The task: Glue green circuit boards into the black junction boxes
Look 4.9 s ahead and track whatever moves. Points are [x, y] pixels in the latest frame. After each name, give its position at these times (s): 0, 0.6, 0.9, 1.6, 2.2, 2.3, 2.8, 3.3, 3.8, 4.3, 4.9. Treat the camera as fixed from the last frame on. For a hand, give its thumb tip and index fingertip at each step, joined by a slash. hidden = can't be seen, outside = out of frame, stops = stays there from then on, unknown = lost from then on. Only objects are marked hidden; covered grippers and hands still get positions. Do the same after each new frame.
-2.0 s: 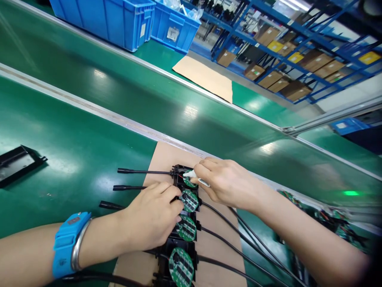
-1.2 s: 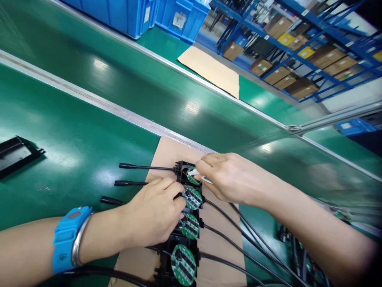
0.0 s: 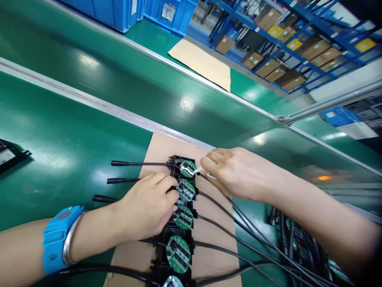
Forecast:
white glue tube: [206, 173] [199, 167] [216, 173] [187, 195] [203, 205] [206, 200] [197, 192] [197, 219] [188, 231] [198, 242] [199, 234]
left hand: [176, 204]/[178, 198] [175, 203]/[177, 197] [174, 205]/[177, 199] [171, 197]/[170, 194] [171, 197]/[169, 195] [171, 197]/[170, 195] [171, 195]/[170, 195] [166, 270]/[180, 230] [167, 269]/[176, 232] [161, 268]/[174, 234] [162, 271]/[174, 235]
right hand: [205, 167]/[208, 173] [198, 162]/[202, 165] [207, 172]/[211, 173] [187, 188]/[189, 194] [206, 196]/[204, 205] [211, 192]/[206, 202] [198, 184]/[200, 192] [193, 218]/[192, 217] [185, 221]/[187, 226] [195, 234]/[199, 241] [198, 224]/[201, 232]

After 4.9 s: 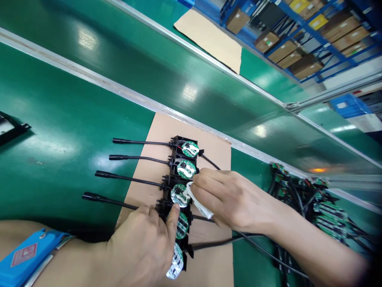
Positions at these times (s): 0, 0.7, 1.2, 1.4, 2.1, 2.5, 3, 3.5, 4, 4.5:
white glue tube: [200, 203] [213, 237] [181, 243] [186, 245] [202, 254] [193, 248] [223, 282] outside outside outside
black junction box with green circuit board and cables: [176, 261] [176, 261] [176, 261] [176, 261] [176, 261] [176, 261] [173, 260] outside hidden hidden
left hand: [163, 236]/[175, 208] [159, 273]/[178, 243] [156, 270]/[171, 238] [152, 269]/[169, 237] [154, 272]/[170, 238] [151, 270]/[170, 238] outside/[169, 274] [167, 276]/[178, 269] [162, 270]/[171, 273] [178, 283]/outside
right hand: [200, 194]/[201, 203] [205, 229]/[199, 227] [184, 240]/[181, 235] [189, 243]/[187, 240] [205, 248]/[203, 251] [196, 244]/[198, 247] [210, 268]/[206, 259] [188, 286]/[181, 277] outside/[176, 278] outside

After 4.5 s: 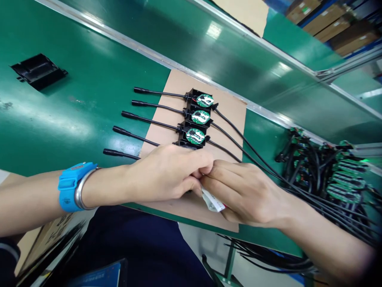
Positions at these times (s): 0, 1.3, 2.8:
white glue tube: [211, 199] [242, 212] [208, 202]
left hand: [197, 181]/[202, 178] [211, 191]/[211, 190] [216, 198]/[214, 237]
right hand: [211, 188]/[205, 191] [250, 195]/[226, 187] [212, 190]/[215, 207]

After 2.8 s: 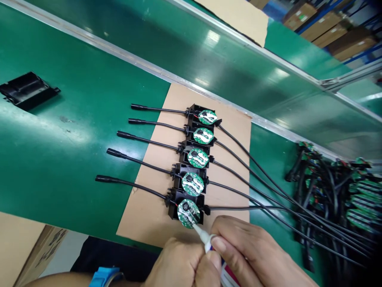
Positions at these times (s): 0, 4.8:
left hand: [224, 245]/outside [114, 253]/[113, 252]
right hand: [218, 236]/[223, 258] outside

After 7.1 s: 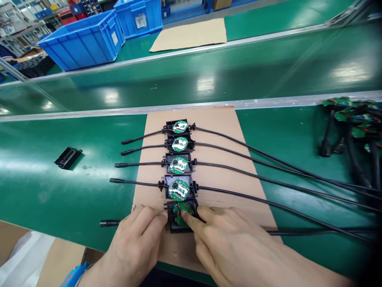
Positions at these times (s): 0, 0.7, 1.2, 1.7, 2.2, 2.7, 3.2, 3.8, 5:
black junction box with green circuit board and cables: [182, 216] [185, 216] [187, 219] [186, 214] [185, 215] [179, 216] [178, 223] [181, 220] [181, 220]
left hand: [158, 221]/[169, 220] [174, 236]/[186, 226] [165, 234]/[183, 235] [172, 242]/[193, 223] [176, 241]/[195, 220] [153, 212]/[160, 214] [152, 197]/[160, 195] [154, 190]/[161, 195] [159, 184]/[157, 194]
right hand: [199, 238]/[187, 221] [217, 241]/[199, 229] [213, 233]/[212, 247] [216, 238]/[204, 239] [212, 224]/[199, 225] [179, 242]/[173, 216] [193, 223]/[181, 207] [222, 219]/[214, 229] [189, 199]/[181, 191]

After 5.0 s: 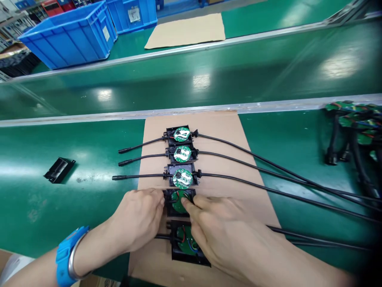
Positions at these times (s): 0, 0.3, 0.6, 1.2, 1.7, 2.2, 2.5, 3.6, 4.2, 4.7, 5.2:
black junction box with green circuit board and cables: [181, 203] [183, 203] [182, 203] [185, 204] [185, 201] [186, 201] [186, 202] [186, 215] stops
left hand: [160, 200]/[159, 211] [161, 204]/[159, 216] [156, 218]/[174, 198] [175, 219]/[186, 214] [180, 223]/[195, 209] [171, 225]/[196, 205] [171, 225]/[195, 208] [156, 174]/[160, 176] [162, 176]/[165, 179] [160, 174]/[165, 175] [159, 179]/[163, 179]
right hand: [195, 217]/[184, 206] [196, 218]/[189, 212] [195, 219]/[187, 212] [215, 222]/[211, 227] [215, 213]/[210, 221] [209, 207]/[202, 207] [208, 204]/[207, 217] [220, 179]/[210, 174] [208, 190]/[199, 190] [194, 189]/[181, 179] [191, 187]/[185, 184]

